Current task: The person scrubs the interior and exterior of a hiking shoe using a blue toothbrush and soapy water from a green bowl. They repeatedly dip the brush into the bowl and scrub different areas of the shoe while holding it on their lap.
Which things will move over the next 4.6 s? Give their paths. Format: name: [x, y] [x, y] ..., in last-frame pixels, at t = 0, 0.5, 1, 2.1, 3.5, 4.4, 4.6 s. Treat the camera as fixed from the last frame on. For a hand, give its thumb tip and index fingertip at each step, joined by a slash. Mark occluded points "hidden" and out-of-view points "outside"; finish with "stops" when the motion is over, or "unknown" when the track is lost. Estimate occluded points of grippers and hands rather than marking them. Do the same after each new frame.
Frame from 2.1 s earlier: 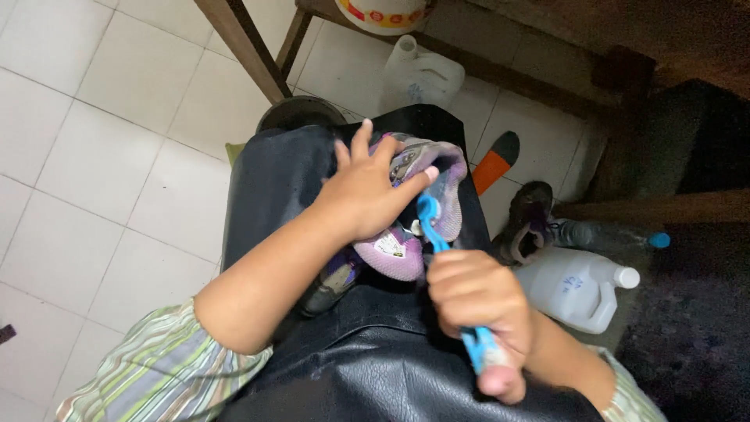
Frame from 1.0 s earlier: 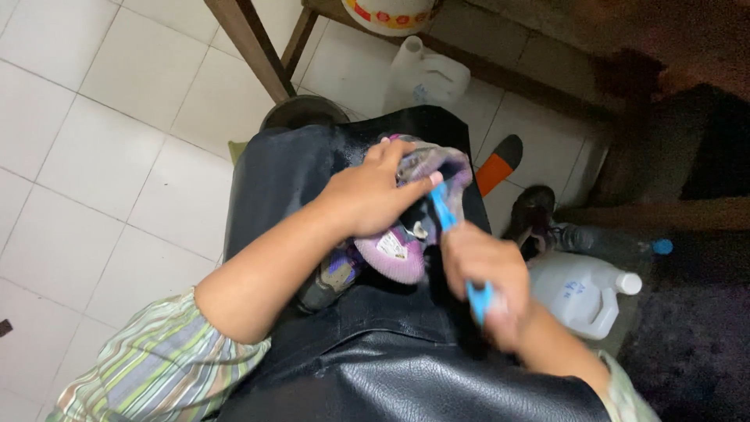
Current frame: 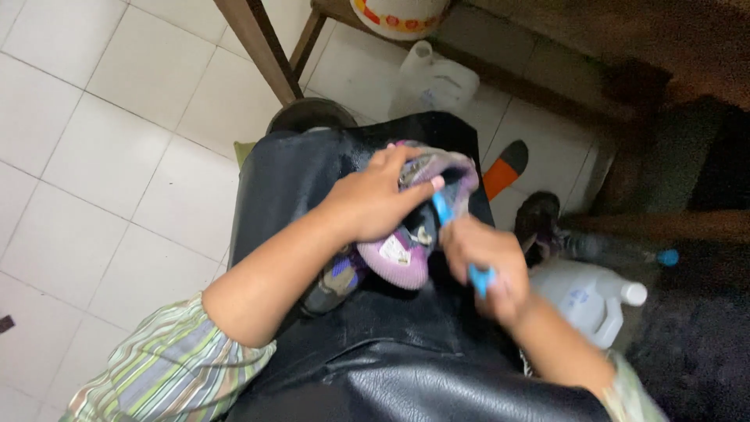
purple and grey hiking shoe: [387, 232] [386, 232] [386, 234] [386, 232] [379, 224] [325, 15] [333, 45]
blue long-handled brush: [461, 240] [460, 241] [440, 247] [603, 293] [641, 218] hidden hidden
left hand: [439, 181]/[426, 150] [436, 179]/[422, 152] [433, 185]/[418, 155] [430, 179]/[417, 152] [399, 176]/[415, 139] outside outside
right hand: [493, 278]/[468, 289] [500, 278]/[468, 282] [453, 312]/[430, 290] [623, 282]/[595, 315] [684, 199]/[623, 229] unknown

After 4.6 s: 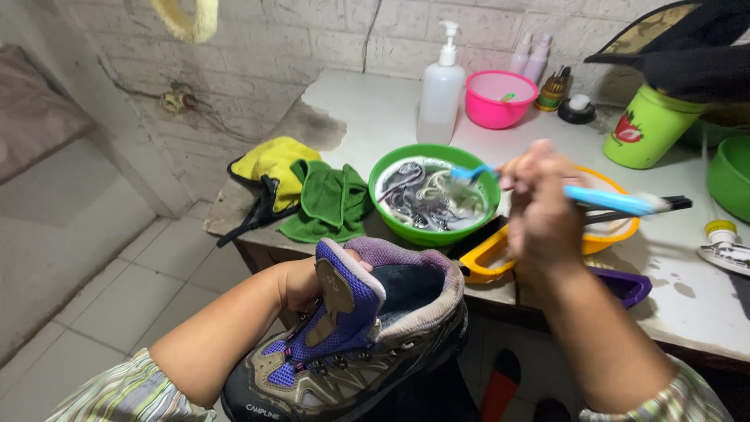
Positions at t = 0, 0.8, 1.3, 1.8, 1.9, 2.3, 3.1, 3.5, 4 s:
purple and grey hiking shoe: [348, 342] outside outside outside outside outside stops
blue long-handled brush: [553, 190] outside outside outside outside outside outside [507, 414] outside
left hand: [370, 270]/[355, 275] [384, 416]/[402, 386] outside outside outside outside stops
right hand: [533, 154]/[527, 191] outside outside outside outside outside outside [455, 410]/outside outside

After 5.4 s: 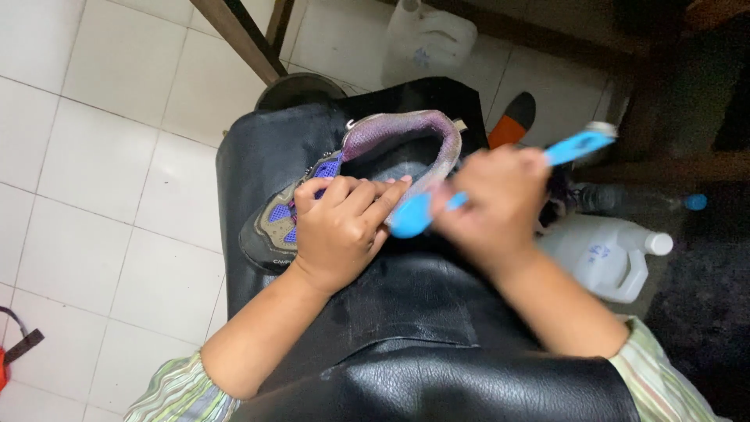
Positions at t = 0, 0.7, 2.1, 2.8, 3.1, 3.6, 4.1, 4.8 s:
blue long-handled brush: [502, 179] [491, 188] [574, 137] [606, 118] [613, 102] [520, 155] [520, 162] [552, 160]
right hand: [435, 182]/[461, 204] [413, 194]/[441, 216] [507, 121]/[523, 154] [532, 96]/[559, 141] [541, 83]/[559, 113] [454, 164]/[468, 182] [447, 163]/[459, 194] [486, 145]/[500, 183]

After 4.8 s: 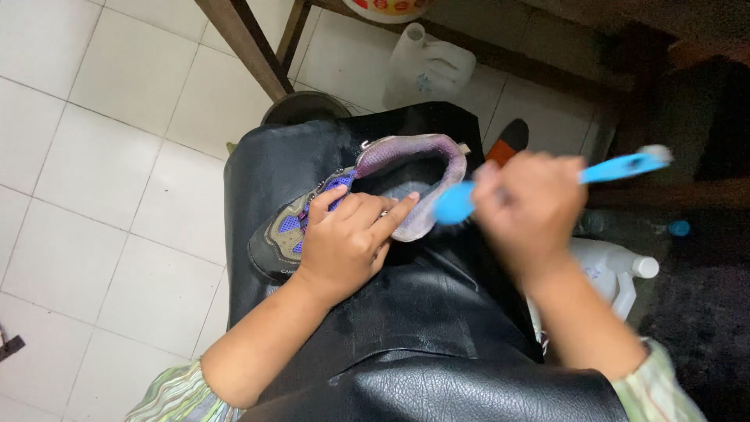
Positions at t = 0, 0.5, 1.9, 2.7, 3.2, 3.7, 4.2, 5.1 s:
purple and grey hiking shoe: [355, 204] [357, 201] [359, 212] [365, 228] [382, 226] [370, 230] [365, 228] [366, 217]
blue long-handled brush: [551, 182] [523, 182] [491, 225] [582, 168] [531, 201] [538, 192] [528, 200] [525, 191]
left hand: [385, 226]/[414, 200] [387, 226]/[413, 202] [382, 191]/[398, 107] [373, 219]/[399, 139] [398, 240]/[423, 156] [380, 235]/[410, 154] [376, 216]/[408, 178] [398, 195]/[391, 85]
right hand: [490, 165]/[502, 202] [477, 170]/[487, 201] [435, 226]/[483, 228] [507, 155]/[519, 168] [462, 196]/[471, 214] [473, 177]/[483, 198] [469, 183]/[489, 215] [460, 175]/[480, 205]

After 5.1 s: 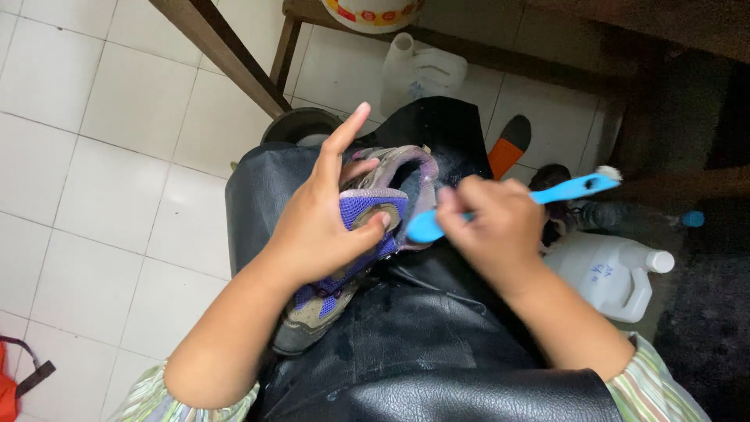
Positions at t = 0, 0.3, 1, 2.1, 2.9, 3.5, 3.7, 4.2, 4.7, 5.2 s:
purple and grey hiking shoe: [352, 244] [348, 243] [366, 247] [353, 257] [351, 253] [318, 258] [201, 290] [227, 100] [200, 60] [202, 64]
blue long-handled brush: [513, 203] [545, 193] [523, 191] [512, 205] [517, 184] [556, 186] outside outside outside hidden
left hand: [382, 219]/[366, 113] [378, 201]/[386, 137] [399, 228]/[389, 172] [396, 217]/[389, 156] [392, 218]/[379, 145] [305, 181]/[350, 117] unknown
right hand: [448, 191]/[469, 219] [479, 176]/[498, 198] [448, 183]/[461, 197] [444, 190]/[459, 204] [460, 160]/[480, 179] [479, 187]/[480, 168] [605, 147]/[587, 88] outside outside outside

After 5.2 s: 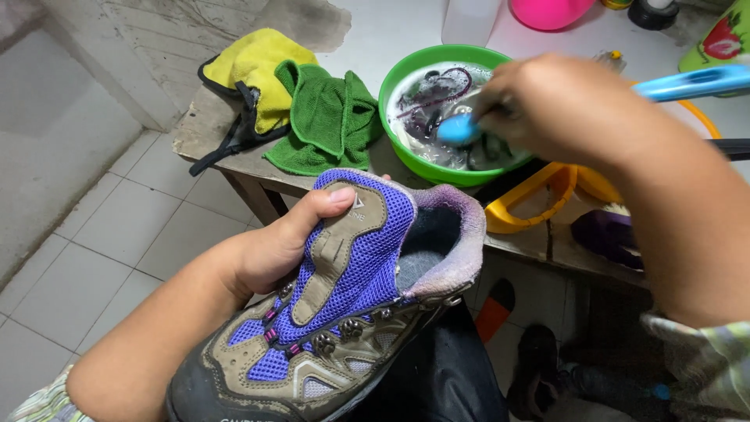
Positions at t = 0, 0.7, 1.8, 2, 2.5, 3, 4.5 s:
purple and grey hiking shoe: [330, 307] [353, 383] [389, 383] stops
blue long-handled brush: [598, 100] [588, 337] [508, 353] [499, 384] [500, 384] [506, 392] [509, 353]
left hand: [348, 189]/[389, 254] [385, 332]/[404, 288] [411, 386]/[407, 329] stops
right hand: [489, 124]/[482, 123] [486, 339]/[480, 316] [455, 352]/[452, 341] [453, 386]/[449, 378] [453, 395]/[445, 392] [459, 408]/[450, 403] [460, 354]/[451, 350]

